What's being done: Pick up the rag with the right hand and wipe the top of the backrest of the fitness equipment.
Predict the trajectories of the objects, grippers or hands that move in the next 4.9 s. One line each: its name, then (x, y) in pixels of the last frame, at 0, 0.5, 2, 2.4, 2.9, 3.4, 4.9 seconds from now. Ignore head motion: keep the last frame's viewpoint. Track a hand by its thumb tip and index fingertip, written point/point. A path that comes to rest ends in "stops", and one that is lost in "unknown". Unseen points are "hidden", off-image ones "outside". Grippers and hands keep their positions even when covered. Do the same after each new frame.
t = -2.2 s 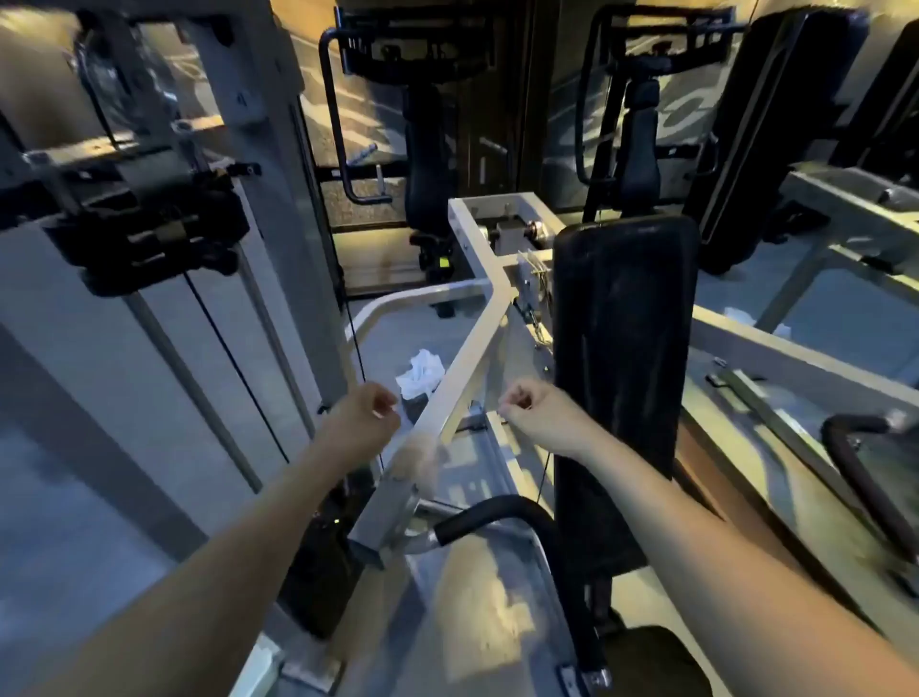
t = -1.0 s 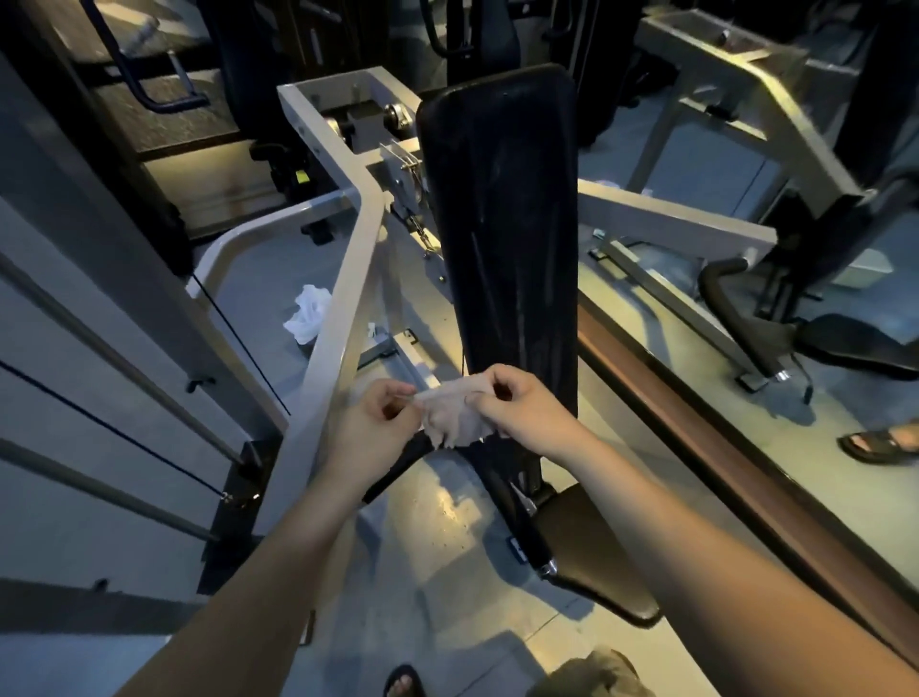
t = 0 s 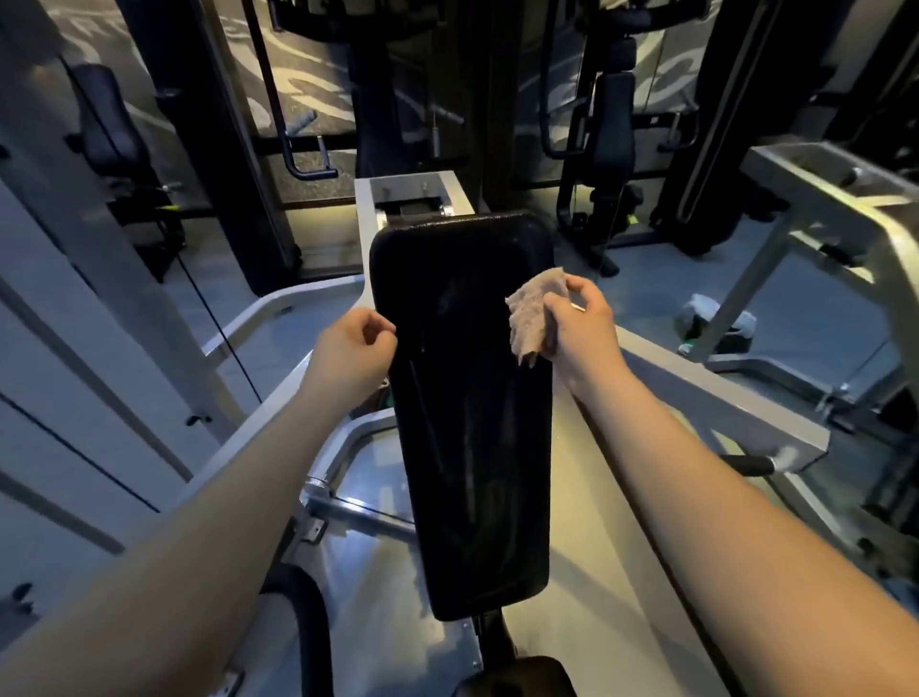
small beige rag: (533, 313) (502, 226) (481, 200) (487, 202) (480, 207) (510, 207) (555, 273)
left hand: (385, 335)/(395, 335) (400, 214)/(404, 211) (394, 201)/(406, 231) (393, 203)/(403, 234) stops
right hand: (547, 301)/(545, 284) (497, 213)/(488, 221) (481, 196)/(478, 209) (494, 202)/(483, 207) (507, 223)/(477, 209) (530, 222)/(502, 201) (559, 265)/(551, 294)

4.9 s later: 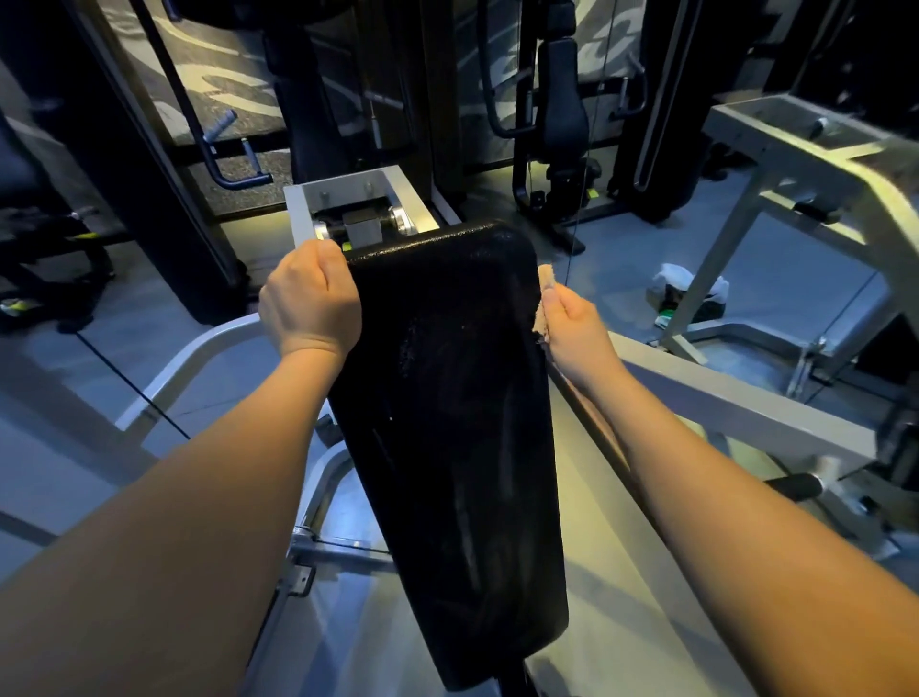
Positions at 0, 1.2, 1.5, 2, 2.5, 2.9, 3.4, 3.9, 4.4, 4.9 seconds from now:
small beige rag: (544, 297) (519, 249) (510, 238) (502, 238) (493, 229) (493, 214) (504, 211) (520, 214) (512, 222) (472, 211)
right hand: (547, 285)/(543, 324) (525, 257)/(524, 223) (525, 248)/(518, 224) (513, 248)/(514, 232) (503, 237)/(502, 216) (503, 224)/(501, 207) (515, 226)/(510, 199) (537, 190)/(521, 209) (523, 220)/(507, 218) (478, 200)/(471, 221)

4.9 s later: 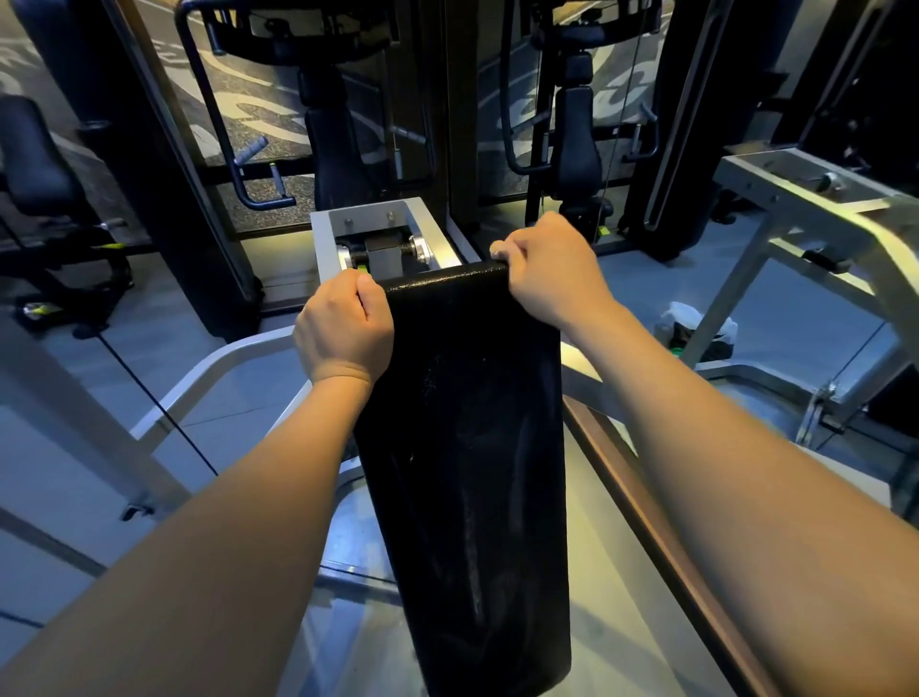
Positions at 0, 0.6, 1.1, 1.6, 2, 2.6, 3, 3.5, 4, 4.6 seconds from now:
small beige rag: (500, 250) (464, 257) (557, 383) (559, 333) (548, 430) (555, 363) (533, 367) (511, 332) (485, 357) (515, 313)
right hand: (506, 241)/(498, 259) (479, 255)/(477, 278) (542, 361)/(551, 373) (564, 288)/(561, 312) (547, 428)/(550, 432) (566, 366)/(568, 365) (544, 368)/(544, 358) (522, 342)/(522, 343) (494, 362)/(494, 365) (515, 328)/(528, 305)

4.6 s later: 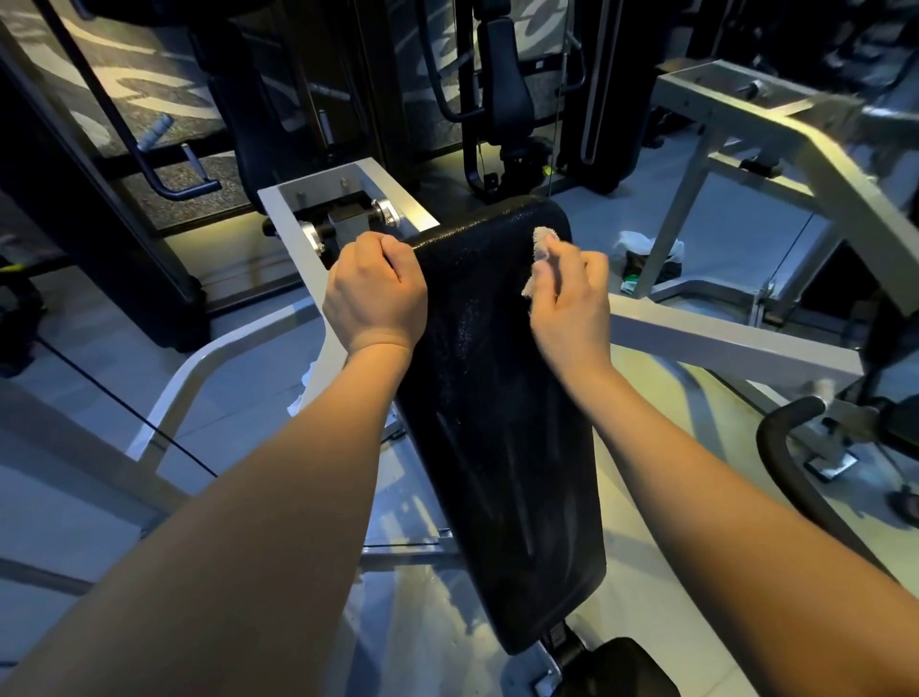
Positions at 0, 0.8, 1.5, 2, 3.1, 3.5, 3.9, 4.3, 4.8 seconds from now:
small beige rag: (540, 251) (542, 234) (474, 237) (539, 231) (438, 243) (374, 246) (339, 295) (324, 331) (361, 400)
left hand: (379, 240)/(391, 260) (378, 240)/(392, 262) (376, 240)/(393, 262) (378, 239)/(394, 258) (387, 345)/(369, 297) (333, 372)/(350, 359) (283, 386)/(308, 380) (260, 404)/(283, 396) (288, 398)/(303, 384)
right hand: (543, 266)/(550, 241) (560, 241)/(544, 219) (493, 246)/(470, 218) (540, 213)/(530, 202) (446, 223)/(460, 234) (381, 242)/(402, 252) (337, 279)/(348, 264) (357, 333)/(357, 319) (377, 412)/(382, 394)

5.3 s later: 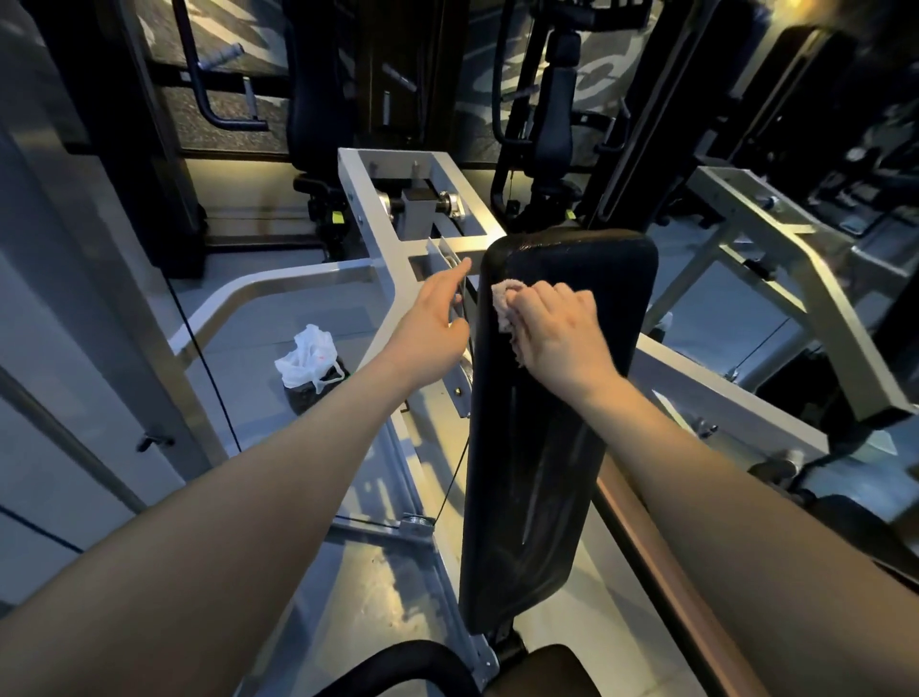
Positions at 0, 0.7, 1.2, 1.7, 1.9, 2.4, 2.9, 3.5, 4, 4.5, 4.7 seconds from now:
small beige rag: (505, 303) (513, 277) (515, 306) (524, 317) (580, 276) (534, 308) (595, 299) (547, 343) (599, 310) (631, 299) (569, 326)
left hand: (457, 319)/(470, 261) (482, 353)/(488, 282) (483, 350)/(489, 281) (515, 273)/(520, 236) (515, 281)/(524, 235) (509, 282)/(519, 232) (533, 300)/(519, 232) (515, 313)/(524, 236) (516, 318)/(531, 238) (521, 313)/(529, 238) (516, 320)/(530, 239)
right hand: (524, 317)/(521, 309) (523, 296)/(522, 261) (530, 304)/(523, 287) (536, 317)/(532, 296) (592, 279)/(598, 267) (542, 315)/(547, 294) (592, 301)/(607, 303) (559, 344)/(553, 325) (615, 313)/(613, 303) (646, 306)/(644, 305) (582, 334)/(581, 329)

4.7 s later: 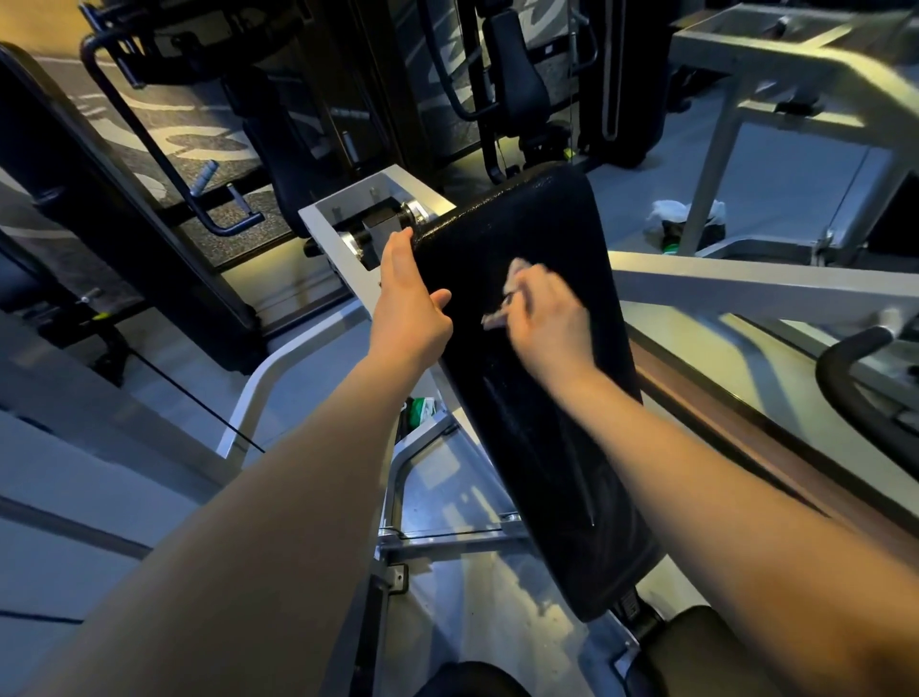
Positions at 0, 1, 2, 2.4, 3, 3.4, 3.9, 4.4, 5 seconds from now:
small beige rag: (505, 295) (541, 316) (620, 284) (549, 337) (543, 317) (562, 306) (547, 310) (513, 327) (494, 356)
right hand: (522, 297)/(520, 291) (557, 313)/(558, 311) (637, 276)/(631, 282) (567, 331)/(565, 336) (553, 310)/(550, 303) (582, 305)/(586, 291) (547, 325)/(556, 285) (521, 350)/(511, 327) (513, 367)/(496, 345)

